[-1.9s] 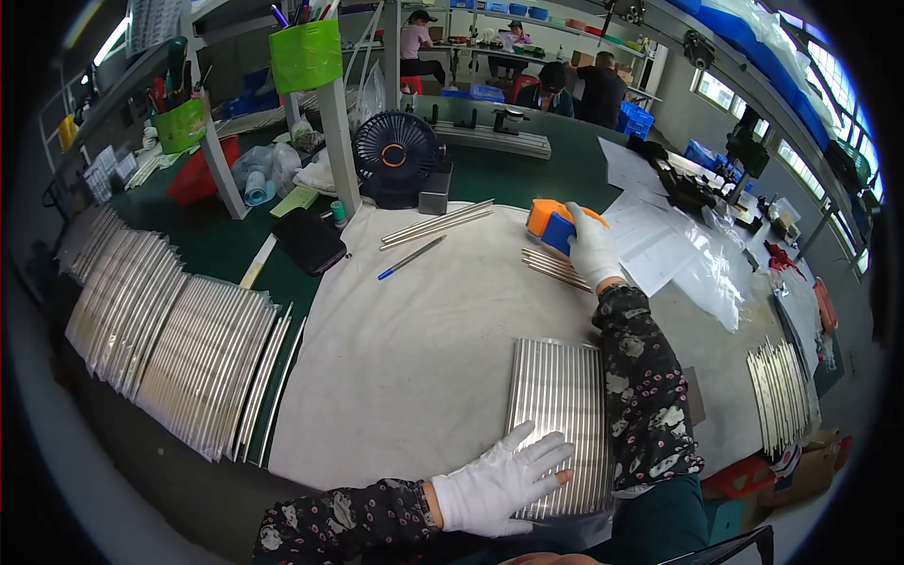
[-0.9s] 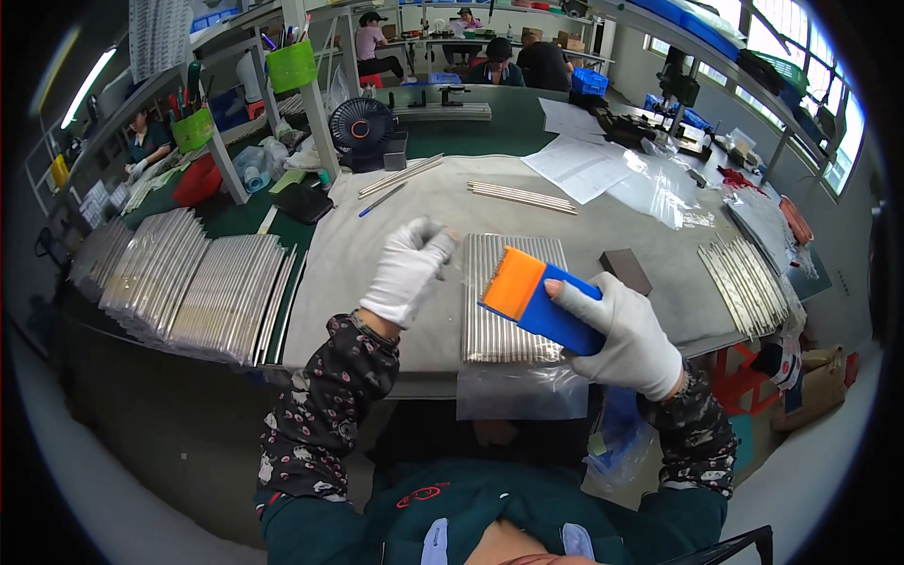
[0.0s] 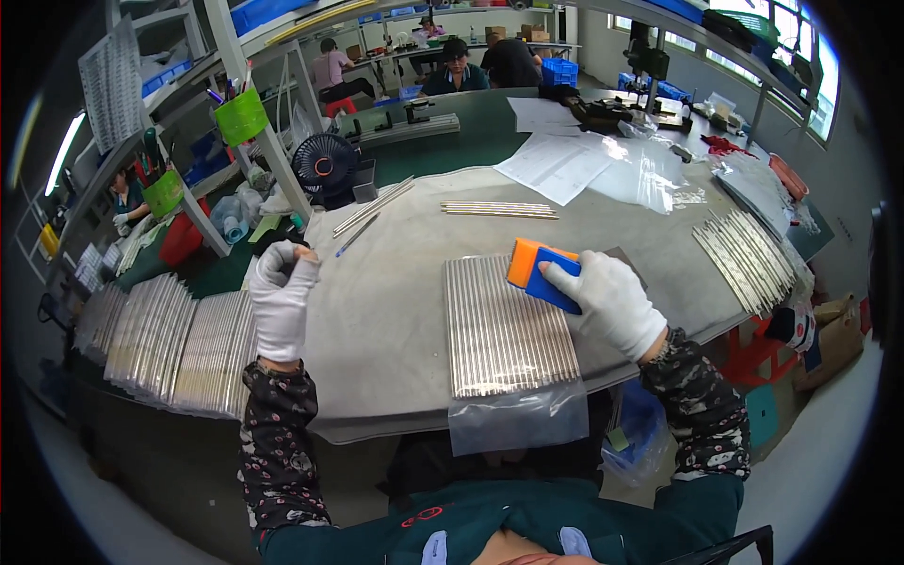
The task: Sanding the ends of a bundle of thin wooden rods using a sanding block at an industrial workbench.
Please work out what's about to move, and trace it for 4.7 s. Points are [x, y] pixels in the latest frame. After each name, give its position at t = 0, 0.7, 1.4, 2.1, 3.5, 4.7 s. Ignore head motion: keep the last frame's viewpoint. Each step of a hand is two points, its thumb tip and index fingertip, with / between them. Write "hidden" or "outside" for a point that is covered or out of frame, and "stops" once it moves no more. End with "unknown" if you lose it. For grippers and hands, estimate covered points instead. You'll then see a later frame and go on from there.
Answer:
orange and blue tape dispenser: [545, 274] [543, 220] [560, 236] stops
clear plastic bag of rods: [510, 336] [510, 336] [510, 336] [510, 336] [513, 339] [512, 376]
strip of clear tape: [410, 264] [437, 303] [457, 475] [520, 460] [503, 458] [523, 499]
left hand: [311, 254]/[307, 260] [404, 287]/[427, 271] [413, 501]/[401, 463] [413, 461]/[441, 453] [410, 469]/[433, 458] [454, 488]/[456, 485]
right hand: [566, 305]/[547, 267] [542, 230]/[547, 198] [590, 454]/[561, 487] [604, 435]/[613, 432] [589, 424]/[587, 422] [591, 466]/[596, 453]

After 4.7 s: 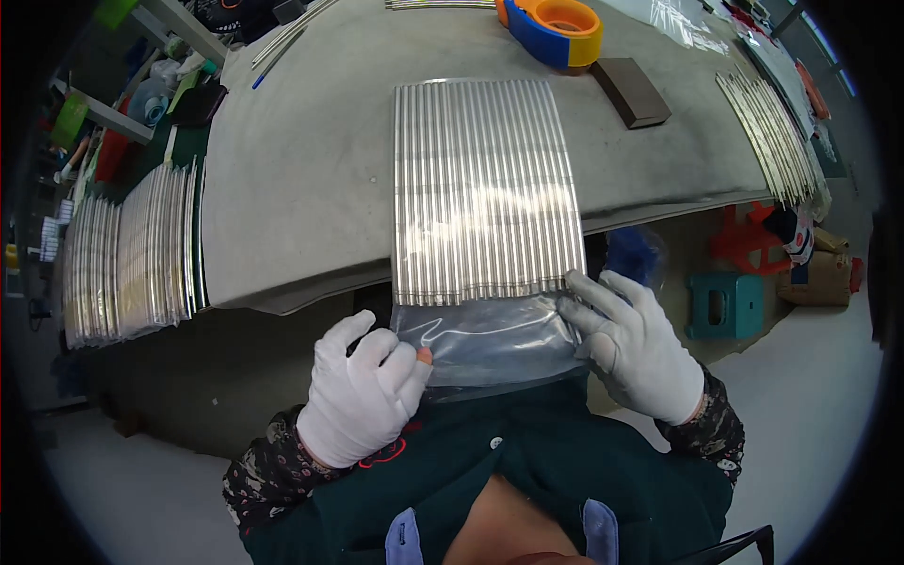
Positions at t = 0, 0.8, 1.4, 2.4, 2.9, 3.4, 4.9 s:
clear plastic bag of rods: [484, 209] [486, 198] [487, 196] [492, 203] [494, 227] [500, 223] [148, 263]
strip of clear tape: [501, 384] [487, 253] [489, 251] [500, 261] [499, 292] [509, 287] hidden
left hand: [416, 366]/[416, 365] [379, 249]/[365, 258] [379, 248]/[368, 254] [432, 289]/[448, 271] [411, 283]/[435, 270] [394, 276]/[435, 265] [120, 355]/[131, 308]
right hand: [588, 344]/[595, 327] [593, 231]/[599, 242] [587, 225]/[599, 236] [570, 278]/[555, 270] [544, 294]/[533, 272] [592, 243]/[558, 244] [146, 273]/[153, 277]

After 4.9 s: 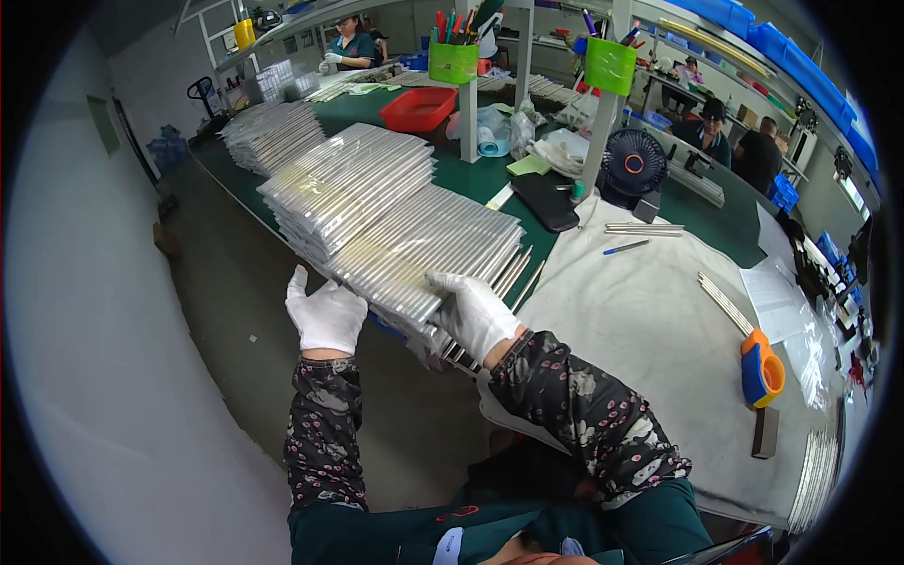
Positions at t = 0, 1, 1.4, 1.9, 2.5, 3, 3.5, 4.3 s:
clear plastic bag of rods: [417, 254] [406, 227] stops
left hand: [301, 264]/[354, 254] [477, 183]/[481, 161] [528, 217]/[547, 215] [537, 231]/[559, 227] [504, 189]/[517, 177] [495, 190]/[501, 181] [501, 193]/[502, 185] [561, 192]/[576, 163]
right hand: [430, 271]/[422, 275] [684, 416]/[679, 415] [678, 440]/[675, 437] [679, 441]/[675, 438] [680, 425]/[673, 425] [675, 420]/[668, 418] [674, 423]/[668, 421] [725, 445]/[737, 420]

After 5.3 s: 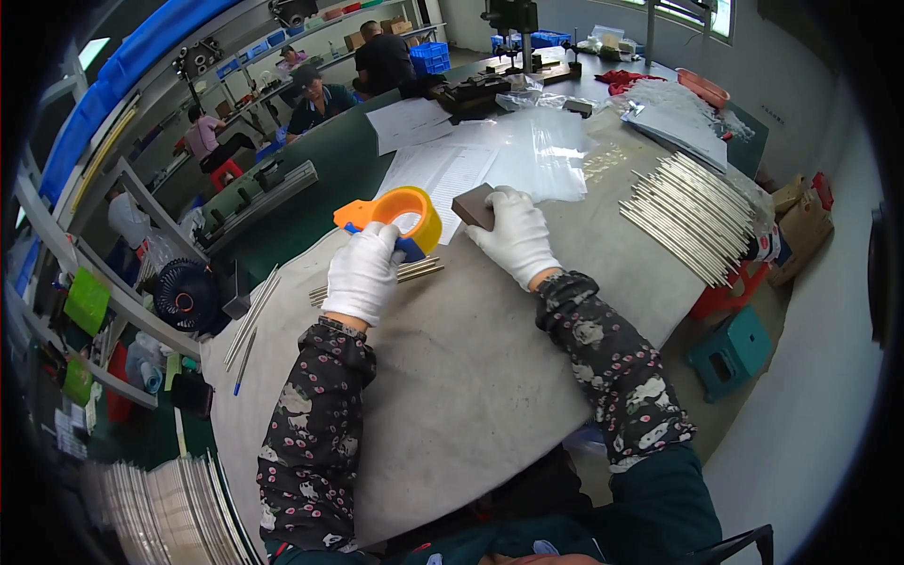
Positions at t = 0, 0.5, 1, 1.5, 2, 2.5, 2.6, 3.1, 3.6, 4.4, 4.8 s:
orange and blue tape dispenser: [395, 223] [375, 234] [368, 237] stops
brown sanding block: [476, 206] [445, 209] stops
bundle of loose shiny rods: [681, 223] [681, 223] [672, 223] [659, 243] [625, 271] [622, 280] [619, 280] [534, 374] [389, 489] [450, 452] [457, 456]
left hand: [400, 260]/[395, 243] [413, 286]/[408, 248] [471, 340]/[466, 294] [475, 329]/[470, 290] [482, 322]/[479, 294] [483, 322]/[480, 295] [483, 321]/[481, 295] [560, 376]/[565, 319] [419, 503]/[429, 446] unknown
right hand: [472, 233]/[492, 207] [623, 195]/[636, 187] [661, 206]/[686, 216] [637, 231]/[667, 236] [619, 248]/[652, 243] [638, 225]/[665, 237] [629, 233]/[659, 240] [562, 309]/[600, 294] [434, 451]/[466, 418] [557, 353]/[560, 329] [542, 402]/[531, 350]

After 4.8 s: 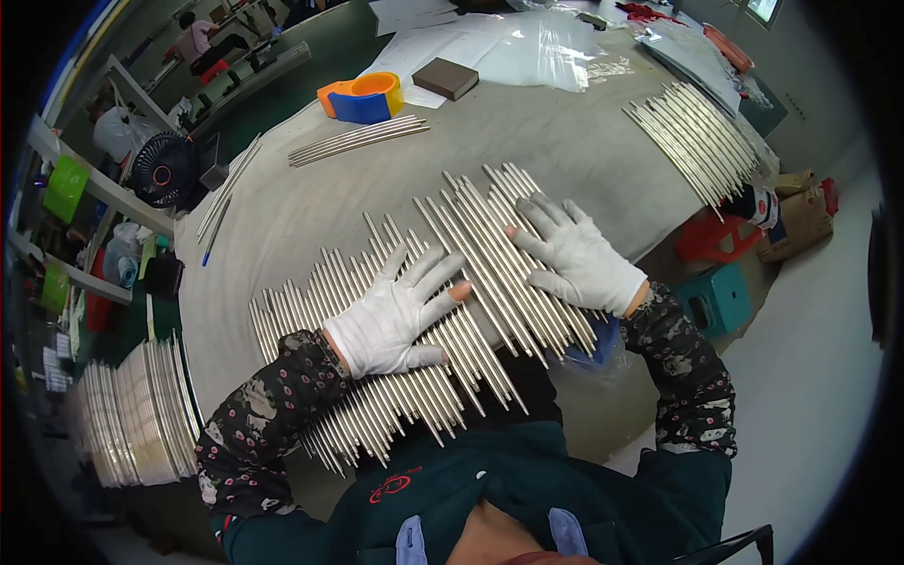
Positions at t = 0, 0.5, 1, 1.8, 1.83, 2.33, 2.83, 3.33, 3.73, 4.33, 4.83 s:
bundle of loose shiny rods: [424, 318] [447, 299] [450, 306] [453, 302] [453, 303] [451, 302] [438, 302] [412, 307] [402, 318] [392, 324] [383, 330]
left hand: [456, 362]/[480, 282] [530, 312]/[546, 243] [458, 198]/[461, 147] [427, 181]/[432, 153] [423, 187]/[427, 159] [440, 207]/[443, 169] [406, 232]/[406, 189] [365, 242]/[363, 199] [355, 288]/[354, 230] [317, 348]/[323, 299] [326, 348]/[332, 294]
right hand: [523, 283]/[517, 226] [571, 252]/[567, 206] [648, 333]/[646, 269] [575, 415]/[571, 404] [559, 436]/[553, 434] [518, 413]/[504, 401] [510, 465]/[495, 455] [459, 488]/[440, 476] [438, 480]/[428, 469] [404, 487]/[379, 471] [408, 488]/[386, 471]

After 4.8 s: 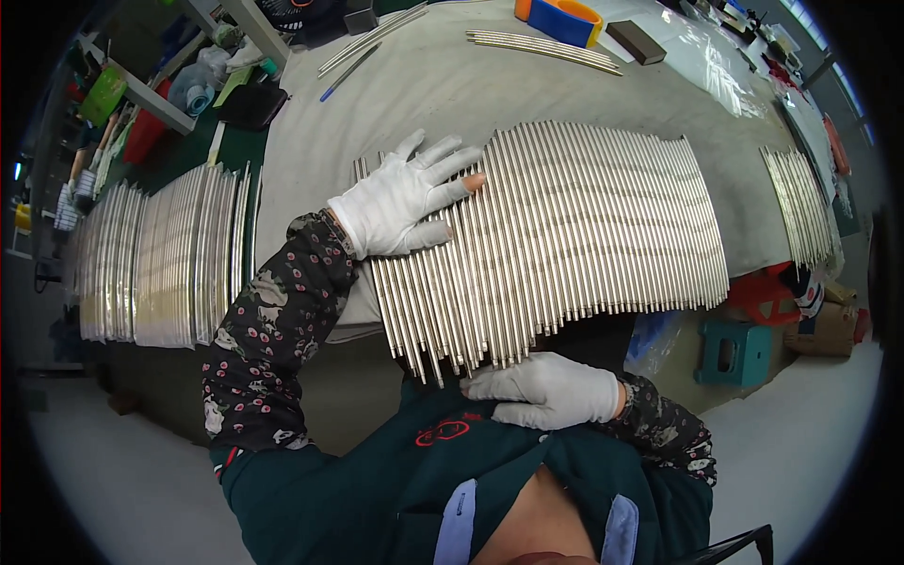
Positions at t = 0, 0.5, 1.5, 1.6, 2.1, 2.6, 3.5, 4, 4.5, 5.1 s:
bundle of loose shiny rods: [537, 237] [537, 234] [536, 231] [536, 231] [533, 233] [552, 228] [630, 229] [604, 241] [609, 235] [611, 232]
single shiny rod: hidden hidden [475, 243] [475, 243] [556, 225] [752, 212] [696, 216] [699, 229] stops
left hand: [450, 235]/[485, 179] [461, 233]/[488, 165] [428, 232]/[457, 175] [427, 233]/[456, 175] [428, 233]/[451, 173] [410, 246]/[435, 179] [606, 222]/[638, 172] [665, 209]/[678, 169] stops
right hand: [495, 417]/[469, 393] [471, 406]/[444, 380] [498, 339]/[493, 324] [497, 341]/[494, 327] [656, 279]/[645, 257] [778, 292]/[773, 277] [706, 294]/[708, 283] [705, 298]/[713, 292] stops

